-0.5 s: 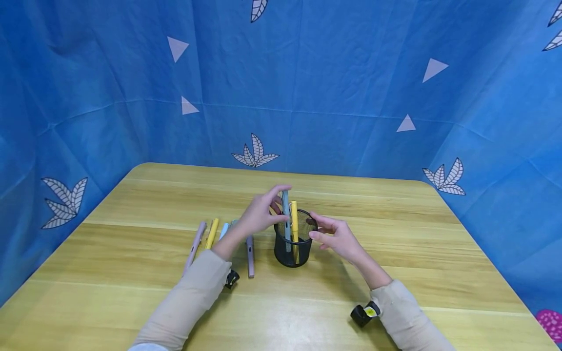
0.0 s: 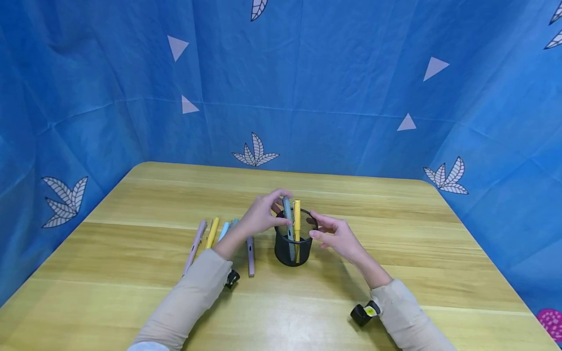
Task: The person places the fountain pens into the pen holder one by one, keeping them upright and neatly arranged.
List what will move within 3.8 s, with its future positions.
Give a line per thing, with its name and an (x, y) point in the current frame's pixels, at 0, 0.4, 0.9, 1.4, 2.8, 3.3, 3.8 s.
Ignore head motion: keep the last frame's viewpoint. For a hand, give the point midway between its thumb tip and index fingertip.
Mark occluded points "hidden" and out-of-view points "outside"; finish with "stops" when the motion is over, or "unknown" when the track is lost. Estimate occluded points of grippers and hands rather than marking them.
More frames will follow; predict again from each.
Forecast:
left hand: (295, 209) (295, 211) (296, 208) (291, 205) (270, 200) (261, 200) (253, 200)

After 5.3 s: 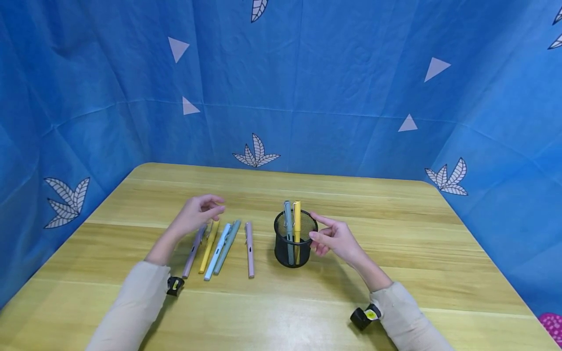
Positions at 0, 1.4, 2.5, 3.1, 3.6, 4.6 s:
lilac fountain pen: (193, 251) (193, 251) (194, 246) (192, 247) (189, 246) (197, 238)
left hand: (228, 204) (216, 216) (212, 228) (211, 230) (208, 229) (214, 219)

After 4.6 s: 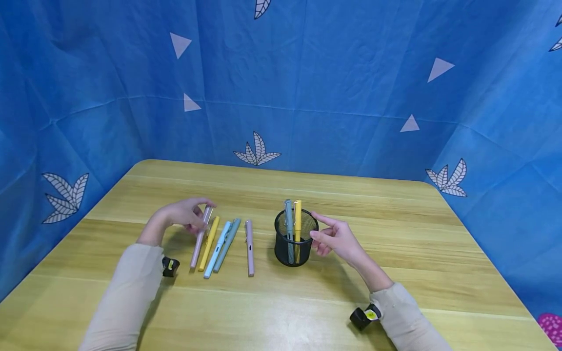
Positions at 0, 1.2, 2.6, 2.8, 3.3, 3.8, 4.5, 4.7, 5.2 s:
lilac fountain pen: (201, 237) (222, 221) (247, 211) (250, 209) (255, 205) (260, 201) (261, 201) (261, 199) (258, 195)
left hand: (215, 217) (235, 202) (256, 187) (258, 186) (260, 183) (261, 178) (259, 177) (258, 176) (253, 170)

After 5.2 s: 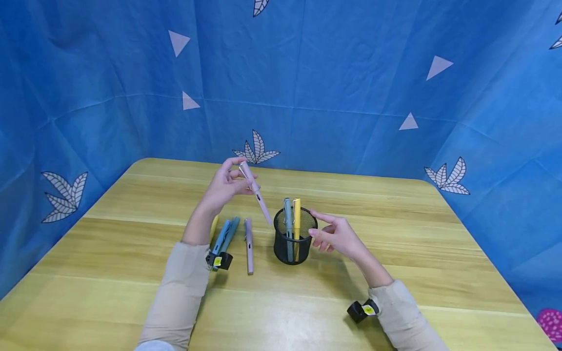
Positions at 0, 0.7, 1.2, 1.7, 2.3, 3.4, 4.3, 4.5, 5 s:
lilac fountain pen: (257, 193) (270, 195) (278, 206) (283, 218) (285, 225) stops
left hand: (252, 169) (265, 172) (274, 182) (282, 191) (285, 195) (281, 197) (264, 195) (260, 195) (248, 198)

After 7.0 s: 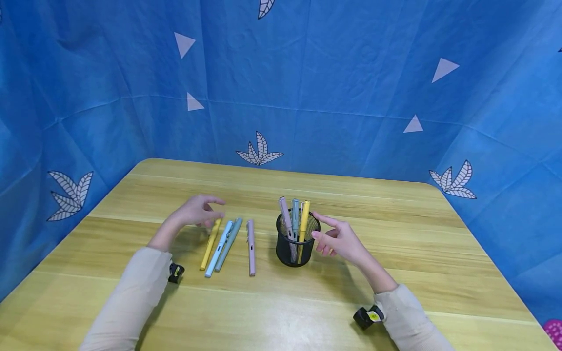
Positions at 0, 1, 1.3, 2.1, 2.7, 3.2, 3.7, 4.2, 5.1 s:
yellow fountain pen: (210, 244) (210, 244) (211, 243) (210, 243) (210, 241) (209, 242) (209, 240) (210, 238) (211, 231)
left hand: (228, 209) (225, 221) (224, 222) (224, 224) (224, 224) (223, 225) (221, 225) (222, 222) (225, 213)

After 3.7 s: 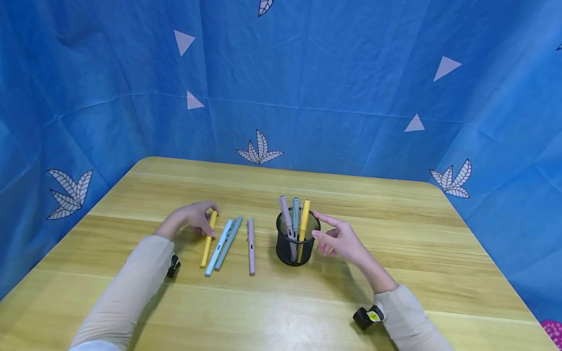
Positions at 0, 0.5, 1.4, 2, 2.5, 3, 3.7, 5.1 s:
yellow fountain pen: (209, 239) (210, 237) (211, 230) (215, 226) (221, 225) (226, 222) (238, 218) (260, 209)
left hand: (221, 223) (222, 221) (225, 212) (229, 207) (235, 205) (240, 203) (252, 198) (271, 187)

